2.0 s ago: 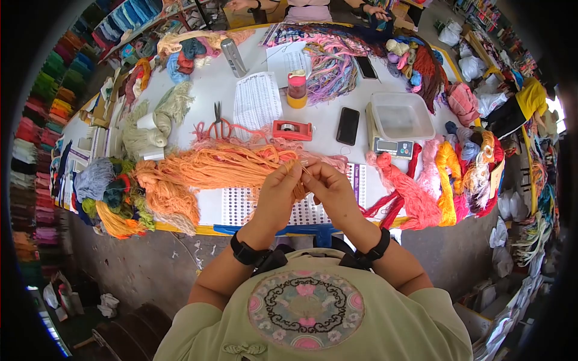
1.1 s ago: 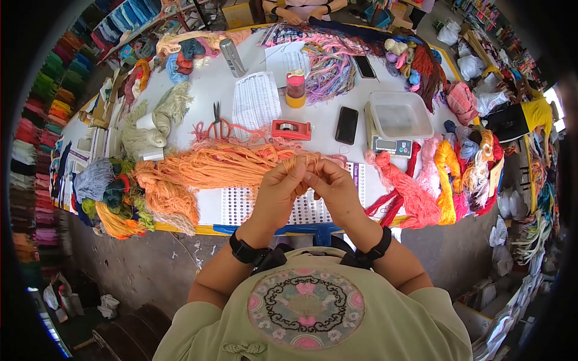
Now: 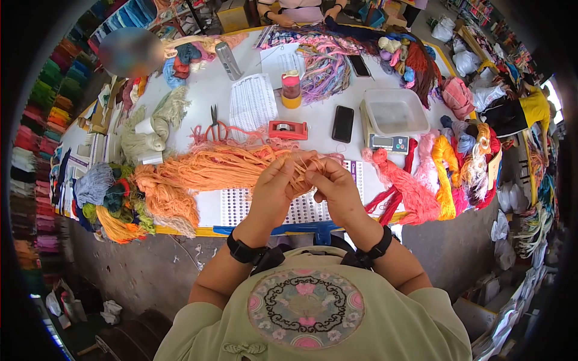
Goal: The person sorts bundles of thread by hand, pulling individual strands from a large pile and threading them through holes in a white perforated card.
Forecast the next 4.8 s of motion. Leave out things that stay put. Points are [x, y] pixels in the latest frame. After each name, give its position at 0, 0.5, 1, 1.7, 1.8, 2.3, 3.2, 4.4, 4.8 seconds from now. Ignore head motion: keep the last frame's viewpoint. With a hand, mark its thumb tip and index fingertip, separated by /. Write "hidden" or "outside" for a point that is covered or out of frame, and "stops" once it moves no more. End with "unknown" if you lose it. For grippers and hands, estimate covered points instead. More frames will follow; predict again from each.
orange thread bundle: [301, 175] [301, 173] [303, 167] [309, 167] [309, 166] [309, 162] [303, 161] [200, 192] [209, 205]
thin bunch of orange strands: hidden hidden hidden hidden hidden hidden hidden [374, 202] [402, 210]
left hand: [288, 158]/[309, 154] [288, 160]/[302, 163] [301, 169]/[305, 166] [307, 169]/[309, 169] [309, 167]/[311, 167] [309, 164]/[312, 161] [297, 155]/[302, 156] [163, 173]/[168, 172] [174, 165]/[179, 163]
right hand: [310, 172]/[309, 173] [314, 166]/[312, 167] [314, 170]/[312, 171] [324, 165]/[319, 165] [322, 166]/[318, 167] [321, 164]/[318, 167] [317, 159]/[311, 162] [423, 179]/[422, 180] [439, 169]/[437, 170]

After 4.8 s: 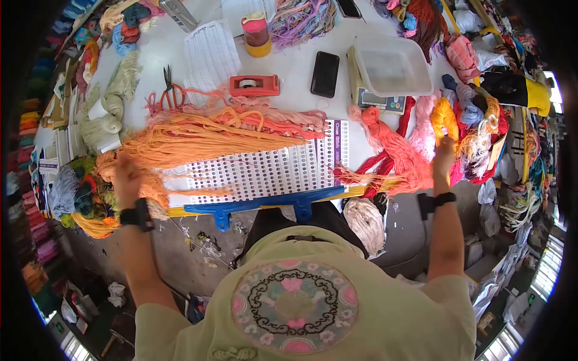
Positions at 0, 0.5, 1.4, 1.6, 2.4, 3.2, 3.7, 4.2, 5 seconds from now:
orange thread bundle: [172, 191] [241, 165] [252, 159] [253, 158] [252, 167] [252, 168] [257, 158] [258, 154] [246, 148]
thin bunch of orange strands: [393, 181] [370, 162] [371, 158] [373, 157] [323, 140] [312, 137] [321, 138] [302, 137] hidden
left hand: [125, 157]/[130, 153] [310, 139]/[311, 141] [324, 146]/[319, 145] [322, 143]/[320, 145] [320, 142]/[317, 144] [303, 139]/[302, 140] [323, 135]/[323, 139] [282, 133]/[281, 138] [206, 136]/[256, 122]
right hand: [441, 142]/[438, 141] [324, 140]/[326, 139] [327, 144]/[327, 137] [329, 145]/[329, 142] [330, 141]/[331, 139] [328, 140]/[331, 136] [327, 139]/[329, 137] [326, 145]/[326, 133] [263, 155]/[265, 150]

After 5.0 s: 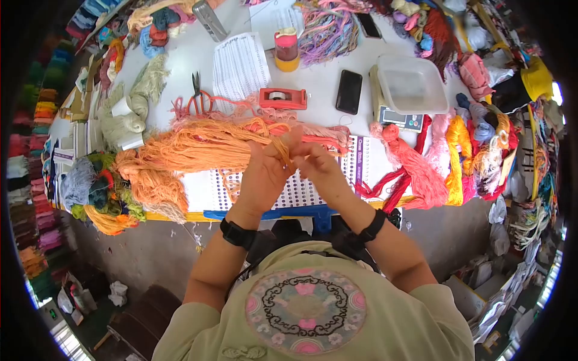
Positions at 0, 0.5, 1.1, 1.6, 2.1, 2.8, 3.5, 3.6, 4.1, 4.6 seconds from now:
orange thread bundle: [283, 153] [252, 207] [249, 222] [259, 235] [272, 235] [274, 229] [267, 228] [269, 227] [323, 210] [359, 176]
left hand: [247, 138]/[292, 130] [252, 197]/[274, 183] [232, 215]/[255, 209] [250, 227]/[278, 211] [253, 222]/[284, 213] [252, 215]/[281, 213] [254, 221]/[281, 213] [261, 224]/[288, 218] [316, 219]/[323, 207] [372, 184]/[373, 170]
right hand: [297, 161]/[299, 157] [262, 208]/[259, 203] [270, 219]/[267, 216] [267, 242]/[266, 236] [286, 234]/[282, 233] [293, 224]/[290, 227] [269, 236]/[268, 225] [271, 234]/[270, 223] [318, 221]/[314, 226] [366, 189]/[365, 183]

